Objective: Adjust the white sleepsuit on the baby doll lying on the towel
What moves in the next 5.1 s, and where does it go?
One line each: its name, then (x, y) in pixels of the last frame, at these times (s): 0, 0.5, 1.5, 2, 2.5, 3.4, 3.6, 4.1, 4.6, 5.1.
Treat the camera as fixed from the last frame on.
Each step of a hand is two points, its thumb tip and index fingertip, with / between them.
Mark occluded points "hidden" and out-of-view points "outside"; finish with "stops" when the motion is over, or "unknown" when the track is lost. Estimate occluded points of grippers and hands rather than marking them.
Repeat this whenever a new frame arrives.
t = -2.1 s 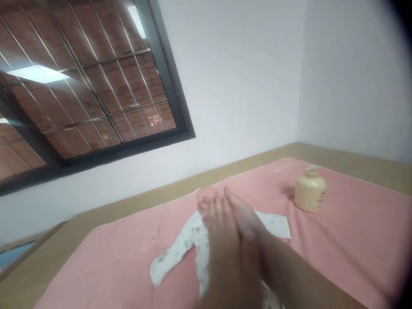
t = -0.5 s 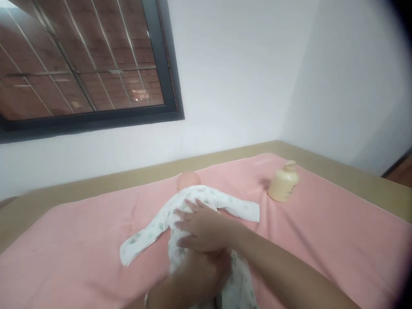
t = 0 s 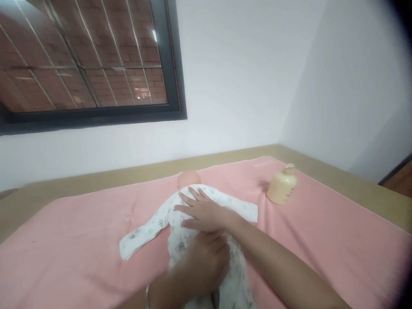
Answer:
baby doll in white patterned sleepsuit: (187, 238) (188, 238) (188, 239) (189, 235) (193, 232) (204, 242) (199, 243) (200, 245) (201, 245) (197, 244)
left hand: (226, 258)/(229, 257) (226, 258)/(229, 256) (226, 258)/(229, 256) (227, 257)/(230, 256) (224, 259)/(231, 255) (190, 199)/(186, 202) (191, 197)/(186, 202) (189, 197)/(185, 205) stops
right hand: (182, 227)/(176, 207) (179, 229)/(170, 223) (173, 223)/(173, 203) (180, 210)/(173, 203) (182, 217)/(177, 202) (192, 188)/(200, 198) (189, 193)/(198, 202) (190, 192)/(199, 203) (190, 194)/(198, 205) (187, 194)/(199, 204)

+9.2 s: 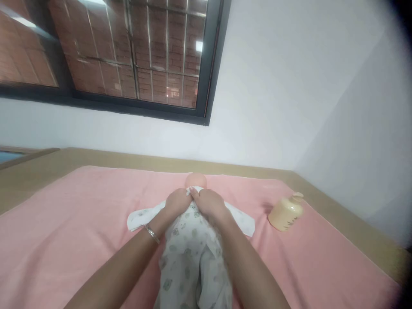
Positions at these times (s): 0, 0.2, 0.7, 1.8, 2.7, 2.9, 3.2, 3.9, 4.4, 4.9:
left hand: (193, 190)/(189, 200) (195, 191)/(191, 197) (197, 191)/(191, 199) (196, 192)/(192, 194) (198, 192)/(192, 192) (198, 192)/(192, 191) (198, 192)/(193, 191) (198, 192)/(193, 191) (198, 192)/(193, 191) (196, 191)/(190, 196)
right hand: (193, 187)/(197, 200) (196, 187)/(202, 200) (197, 188)/(203, 200) (199, 188)/(204, 197) (202, 188)/(205, 197) (202, 187)/(205, 197) (202, 188)/(206, 197) (202, 187)/(206, 196) (203, 188)/(205, 195) (197, 189)/(203, 201)

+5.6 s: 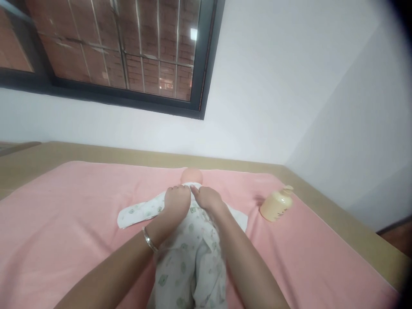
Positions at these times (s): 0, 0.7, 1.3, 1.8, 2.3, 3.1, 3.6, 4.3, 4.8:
left hand: (183, 195)/(184, 196) (184, 196)/(183, 198) (184, 196)/(183, 199) (183, 198)/(183, 201) (186, 190)/(183, 198) (191, 186)/(185, 189) (190, 186)/(184, 190) (189, 186)/(183, 188) (190, 195)/(184, 194)

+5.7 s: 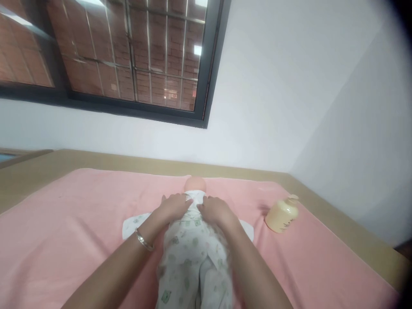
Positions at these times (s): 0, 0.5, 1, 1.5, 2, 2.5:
right hand: (200, 203)/(204, 205) (200, 204)/(203, 209) (200, 202)/(201, 208) (199, 194)/(202, 203) (201, 193)/(204, 203) (203, 193)/(204, 202)

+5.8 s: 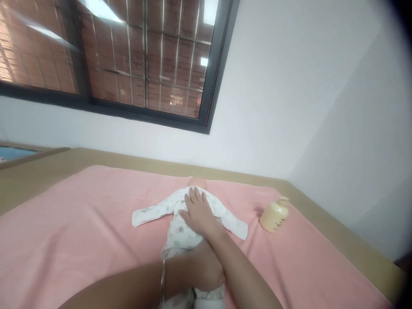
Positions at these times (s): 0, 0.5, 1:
baby doll in white patterned sleepsuit: (187, 235) (189, 227) (201, 211)
right hand: (180, 209)/(186, 192) (189, 214)/(188, 200) (291, 194)/(288, 186)

